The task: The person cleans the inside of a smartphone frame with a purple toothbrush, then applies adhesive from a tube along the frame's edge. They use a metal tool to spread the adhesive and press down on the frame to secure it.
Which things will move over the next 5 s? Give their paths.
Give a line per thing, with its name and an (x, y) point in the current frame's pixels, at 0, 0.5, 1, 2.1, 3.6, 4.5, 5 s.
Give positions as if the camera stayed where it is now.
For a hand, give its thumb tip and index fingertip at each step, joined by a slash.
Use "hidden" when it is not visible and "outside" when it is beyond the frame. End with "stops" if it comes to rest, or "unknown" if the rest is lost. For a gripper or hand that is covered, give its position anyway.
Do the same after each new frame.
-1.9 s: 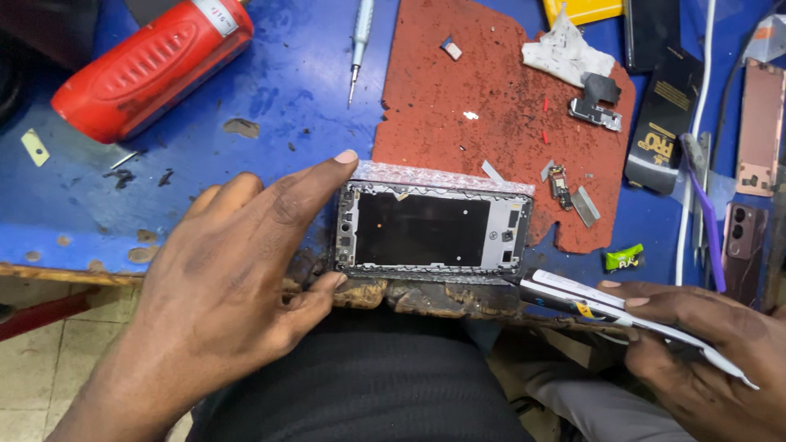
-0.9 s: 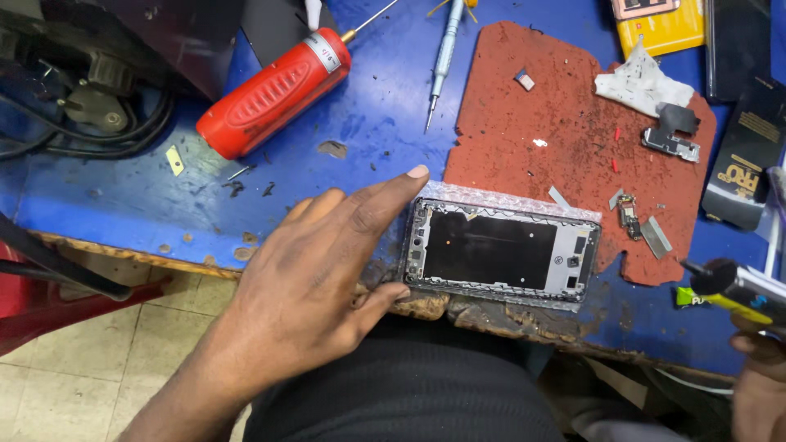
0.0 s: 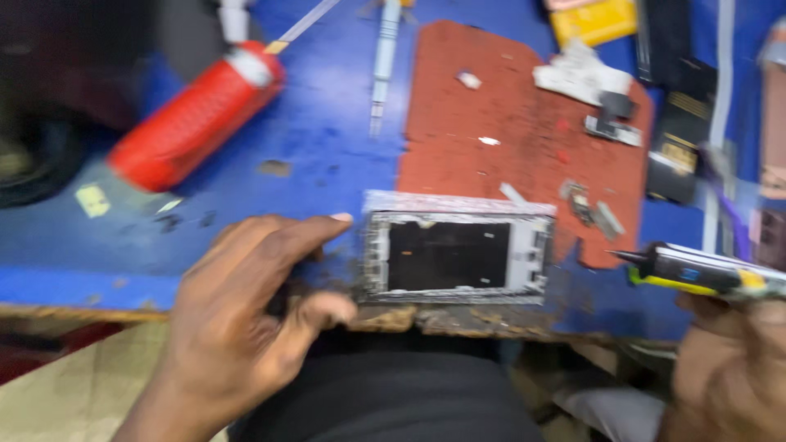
black and yellow adhesive tube: (718, 275) (708, 313) (706, 306) (701, 310) (712, 246) (715, 234) (701, 265)
left hand: (356, 302)/(334, 222) (376, 309)/(381, 192) (375, 307)/(378, 191) (375, 311)/(378, 195) (372, 310)/(370, 195) (370, 311)/(369, 195) (369, 308)/(366, 188)
right hand: (758, 329)/(741, 305) (718, 309)/(706, 304) (716, 311)/(714, 304) (708, 302)/(713, 312) (722, 247)/(736, 232) (722, 240)/(730, 220) (709, 262)/(720, 250)

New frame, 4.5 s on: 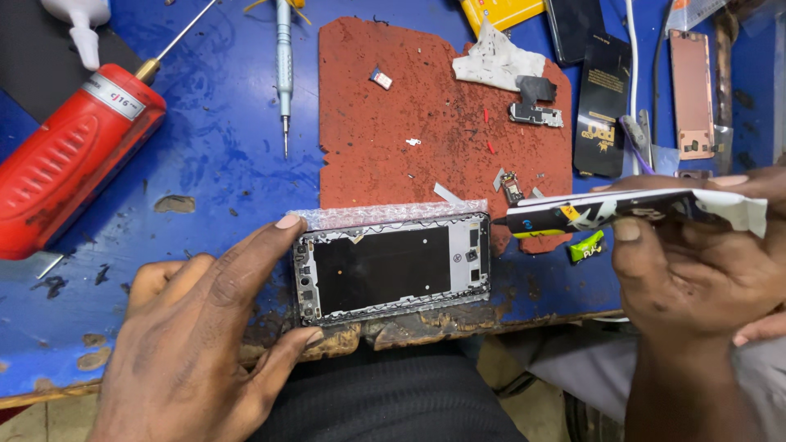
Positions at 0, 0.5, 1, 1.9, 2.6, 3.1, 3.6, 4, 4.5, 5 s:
black and yellow adhesive tube: (624, 210) (616, 239) (616, 267) (671, 277) (478, 213) (466, 206) (468, 206) (484, 226) (490, 237) (482, 232)
small black tube cap with pin: hidden hidden hidden hidden (369, 228) (377, 236) (377, 235) (390, 243) (392, 252) (403, 249)
left hand: (303, 342)/(274, 224) (301, 340)/(268, 217) (303, 336)/(272, 216) (302, 358)/(237, 219) (383, 390)/(358, 321) (397, 399)/(373, 344) (397, 379)/(372, 335) (404, 355)/(387, 323) (425, 343)/(403, 320) (438, 336)/(420, 317)
right hand: (630, 215)/(635, 194) (622, 237)/(632, 223) (622, 266)/(628, 250) (723, 296)/(734, 250) (532, 276)/(532, 209) (518, 264)/(509, 206) (515, 267)/(508, 209) (546, 304)/(576, 241) (557, 298)/(568, 244) (541, 287)/(547, 236)

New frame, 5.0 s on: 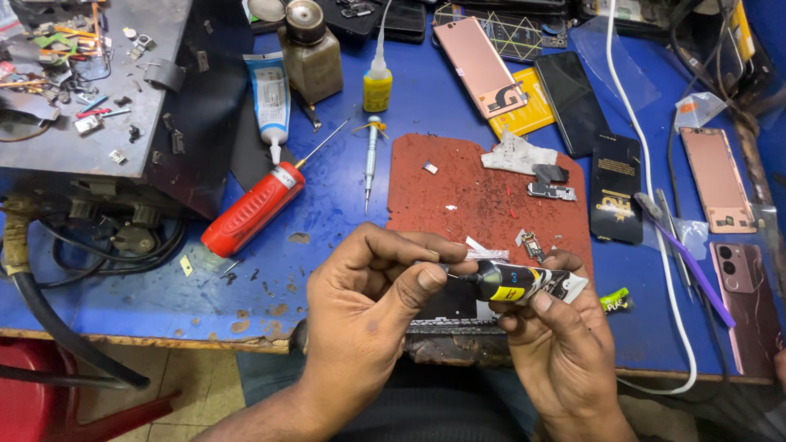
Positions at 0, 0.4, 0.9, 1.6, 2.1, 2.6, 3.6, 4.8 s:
black and yellow adhesive tube: (524, 284) (522, 283) (530, 298) (656, 256) stops
metal tweezers: (674, 243) (674, 243) hidden hidden hidden hidden hidden (452, 326)
small black tube cap with pin: (441, 268) (439, 268) (439, 287) (614, 206) (626, 204) stops
left hand: (435, 267)/(428, 262) (430, 269)/(422, 259) (437, 279)/(431, 266) (246, 306)/(256, 289) (282, 292)/(280, 271) (287, 280)/(287, 264) (302, 288)/(297, 269) (375, 332)/(349, 238)
right hand: (543, 294)/(549, 260) (540, 294)/(544, 260) (547, 313)/(575, 291) (678, 271)/(703, 266) (404, 383)/(382, 305) (409, 386)/(383, 316) (520, 329)/(519, 316) (412, 310)/(417, 301)

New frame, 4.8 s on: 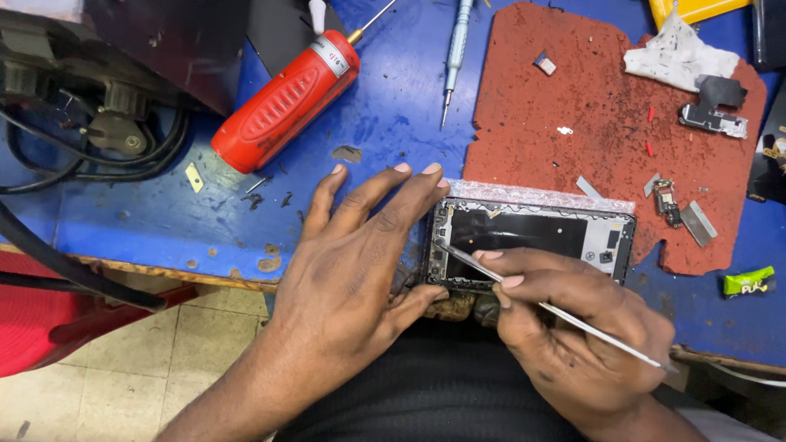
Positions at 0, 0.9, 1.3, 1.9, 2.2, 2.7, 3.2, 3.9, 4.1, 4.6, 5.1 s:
smartphone frame: (531, 242) (531, 242) (531, 242) (531, 242) (531, 242) (531, 242) (531, 242) (531, 242) (531, 242) (531, 242) (526, 268)
metal tweezers: (553, 307) (557, 336) (550, 323) (549, 310) (538, 304) (546, 327) (536, 330) (539, 316) (539, 314) (682, 301) (625, 330)
left hand: (442, 297)/(433, 168) (444, 298)/(433, 168) (439, 295)/(433, 168) (441, 296)/(433, 166) (441, 295)/(434, 168) (439, 295)/(429, 170) (437, 298)/(425, 170) (438, 296)/(425, 170) (436, 296)/(422, 168) (431, 299)/(417, 170) (436, 327)/(413, 198)
right hand: (503, 280)/(516, 273) (504, 310)/(521, 305) (491, 300)/(511, 289) (499, 280)/(515, 275) (502, 282)/(513, 274) (496, 317)/(514, 300) (485, 315)/(505, 302) (497, 305)/(509, 295) (498, 303)/(508, 293) (688, 343)/(691, 296) (571, 330)/(597, 203)

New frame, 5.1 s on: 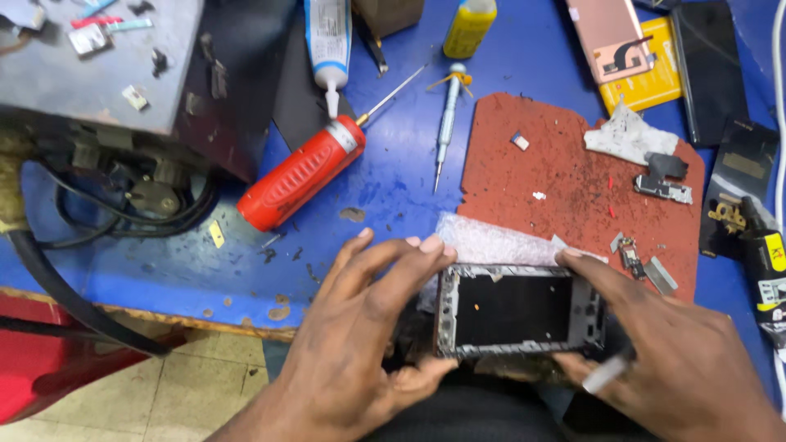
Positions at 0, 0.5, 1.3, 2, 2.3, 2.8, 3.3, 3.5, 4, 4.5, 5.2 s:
smartphone frame: (521, 311) (528, 301) (540, 285) (539, 285) (543, 284) (536, 283) stops
metal tweezers: (614, 368) (623, 361) (639, 349) (629, 344) (693, 353) outside outside (774, 394) (656, 437) (668, 420) (652, 390)
left hand: (446, 364)/(430, 249) (480, 374)/(497, 287) (467, 315)/(474, 183) (463, 329)/(470, 214) (446, 318)/(458, 228) (432, 316)/(452, 270) (407, 345)/(419, 334) (464, 356)/(491, 332) (522, 332)/(550, 283) (521, 334)/(543, 281) (519, 334)/(541, 284)
right hand: (565, 370)/(579, 252) (628, 346)/(678, 229) (570, 351)/(622, 251) (567, 345)/(605, 241) (629, 360)/(665, 281) outside outside (702, 379)/(704, 346) (619, 382)/(629, 338) (624, 369)/(623, 320) (612, 341)/(614, 296)

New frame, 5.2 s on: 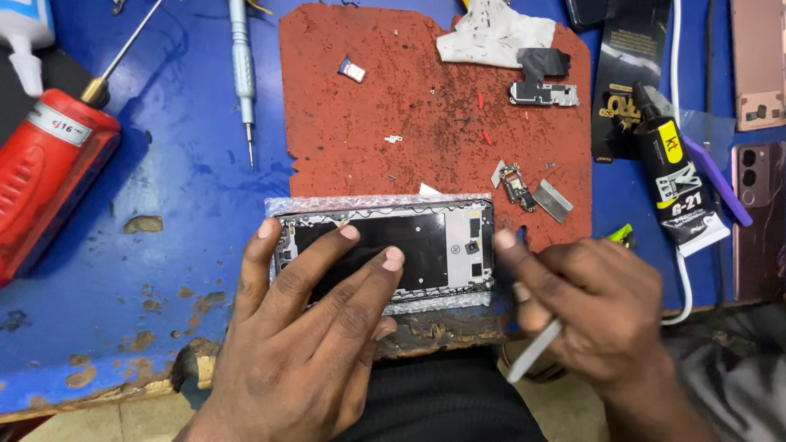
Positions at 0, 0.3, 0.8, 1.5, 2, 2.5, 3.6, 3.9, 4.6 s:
metal tweezers: (538, 346) (529, 328) (542, 304) (580, 312) (677, 293) (580, 312) (601, 400) (622, 422) (711, 162)
left hand: (382, 320)/(390, 257) (386, 322)/(390, 261) (386, 319)/(393, 265) (389, 321)/(393, 267) (394, 326)/(394, 271) (400, 336)/(394, 274) (416, 389)/(392, 394) (423, 402)/(402, 412) (424, 344)/(408, 311)
right hand: (498, 292)/(495, 241) (509, 268)/(501, 221) (509, 246)/(502, 196) (551, 242)/(522, 201) (767, 335)/(655, 262) (530, 278)/(559, 263) (602, 432)/(594, 407) (650, 441)/(636, 421) (703, 198)/(670, 149)

